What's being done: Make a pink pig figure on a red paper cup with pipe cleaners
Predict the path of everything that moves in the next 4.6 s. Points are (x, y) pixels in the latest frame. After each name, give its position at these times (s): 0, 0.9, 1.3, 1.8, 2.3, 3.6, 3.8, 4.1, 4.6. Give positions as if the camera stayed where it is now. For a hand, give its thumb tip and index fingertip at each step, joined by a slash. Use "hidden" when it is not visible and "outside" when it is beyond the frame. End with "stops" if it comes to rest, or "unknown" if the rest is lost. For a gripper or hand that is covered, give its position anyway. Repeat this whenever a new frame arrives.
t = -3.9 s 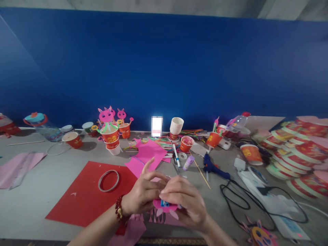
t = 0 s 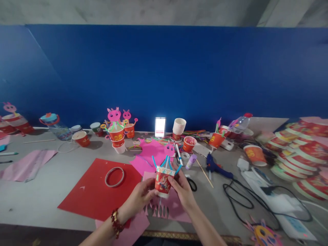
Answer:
red paper cup with pink pig figure and blue arms: (163, 180) (134, 170) (135, 167) (132, 169) (128, 168) hidden hidden (133, 165) (137, 166)
magenta paper sheet: (149, 156) (149, 156) (149, 156) (149, 156) (151, 152) (153, 149) (148, 160) (153, 161) (153, 161)
right hand: (171, 175)/(172, 161) (154, 170)/(155, 159) (186, 188)/(182, 185) (162, 163)/(162, 158) (159, 157)/(159, 156) (167, 155)/(166, 147) (157, 167)/(156, 158) (162, 183)/(158, 182) (163, 193)/(159, 193)

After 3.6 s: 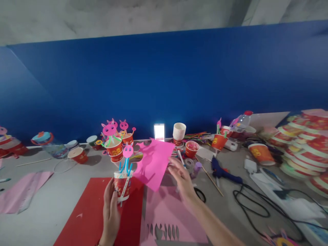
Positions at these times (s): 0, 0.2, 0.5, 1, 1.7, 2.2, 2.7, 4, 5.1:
magenta paper sheet: (154, 163) (150, 174) (155, 174) stops
yellow paper face with pink petals: (283, 241) (283, 241) (283, 241) (283, 241) (283, 241) outside (274, 237) (239, 220) (243, 220)
right hand: (170, 167)/(167, 159) (160, 182)/(159, 170) (168, 200)/(163, 199) (170, 211)/(166, 212) (223, 222)/(216, 217) outside/(277, 236) (275, 244)/(267, 225) (243, 208)/(241, 209) (247, 212)/(243, 214)

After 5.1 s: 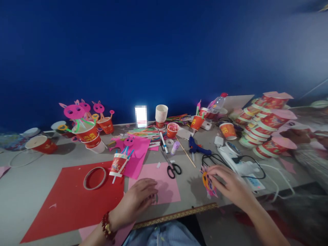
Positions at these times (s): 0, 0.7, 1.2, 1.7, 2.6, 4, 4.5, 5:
yellow paper face with pink petals: (208, 182) (155, 187) (150, 189) (150, 189) (150, 188) (150, 195) (139, 182) (147, 186)
blue and pink eye sticker: hidden hidden hidden hidden hidden (156, 193) (171, 172) (170, 176)
left hand: (152, 199)/(160, 192) (155, 179)/(158, 186) (151, 178)/(150, 188) (150, 178)/(149, 189) (148, 180)/(150, 188) (150, 183)/(149, 194) (138, 174)/(142, 180) (144, 178)/(148, 184)
right hand: (211, 177)/(208, 178) (164, 182)/(162, 184) (159, 185)/(154, 181) (159, 182)/(154, 181) (159, 179)/(155, 181) (161, 193)/(157, 195) (171, 170)/(172, 170) (174, 173)/(172, 171)

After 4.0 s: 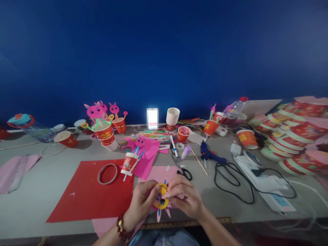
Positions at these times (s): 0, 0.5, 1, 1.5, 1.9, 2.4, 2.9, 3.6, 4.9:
yellow paper face with pink petals: (161, 197) (150, 182) (157, 188) (162, 185) (161, 183) stops
blue and pink eye sticker: (166, 196) (181, 176) (180, 181) hidden hidden hidden hidden hidden hidden
left hand: (159, 185)/(158, 196) (148, 175)/(151, 181) (154, 180)/(157, 185) (158, 181)/(162, 180) (157, 181)/(161, 179) (157, 181)/(162, 179) (157, 181)/(160, 179) (157, 183)/(158, 178) (156, 179)/(160, 179)
right hand: (171, 197)/(167, 198) (182, 174)/(182, 175) (184, 178)/(182, 176) (171, 187)/(165, 184) (167, 187)/(164, 186) (167, 186)/(165, 187) (166, 186)/(164, 189) (167, 187)/(164, 191) (174, 178)/(174, 177)

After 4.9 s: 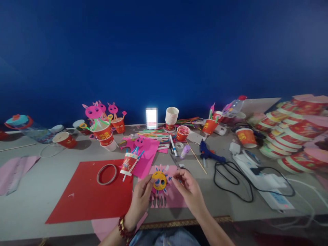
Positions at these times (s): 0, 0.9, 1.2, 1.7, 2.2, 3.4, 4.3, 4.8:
yellow paper face with pink petals: (159, 181) (161, 185) (162, 185) (239, 187) (226, 202) (229, 190) (232, 193) (232, 193)
blue and pink eye sticker: (170, 178) (187, 175) stops
left hand: (155, 178)/(159, 178) (161, 184)/(161, 177) (162, 186)/(162, 182) (161, 191)/(165, 187) (165, 191)/(169, 192) (160, 190)/(166, 187) (135, 182)/(141, 174) (153, 188)/(160, 188)
right hand: (173, 178)/(173, 177) (185, 173)/(187, 174) (183, 180)/(184, 173) (244, 186)/(245, 181) (230, 198)/(227, 193) (215, 183)/(214, 180) (187, 180)/(184, 177) (178, 179)/(177, 181)

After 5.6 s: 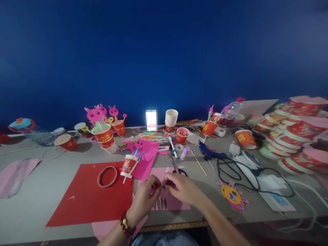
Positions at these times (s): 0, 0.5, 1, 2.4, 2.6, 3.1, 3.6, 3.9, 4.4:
blue and pink eye sticker: (163, 185) (163, 183) (165, 188) hidden (176, 180) stops
blue and pink eye sticker: (186, 176) (186, 176) (186, 176) (185, 175) (182, 179) (165, 182) (162, 182) (162, 182) (177, 173)
left hand: (161, 186)/(161, 188) (161, 181)/(158, 185) (164, 187)/(161, 191) (173, 178)/(172, 177) (171, 177)/(172, 175) (163, 181)/(164, 182) (159, 181)/(159, 180) (160, 182)/(161, 184) (167, 167)/(170, 165)
right hand: (169, 185)/(165, 184) (165, 184)/(166, 187) (172, 186)/(172, 189) (187, 175)/(189, 181) (184, 178)/(186, 182) (167, 180)/(168, 181) (166, 184)/(167, 186) (167, 185)/(166, 187) (178, 172)/(180, 178)

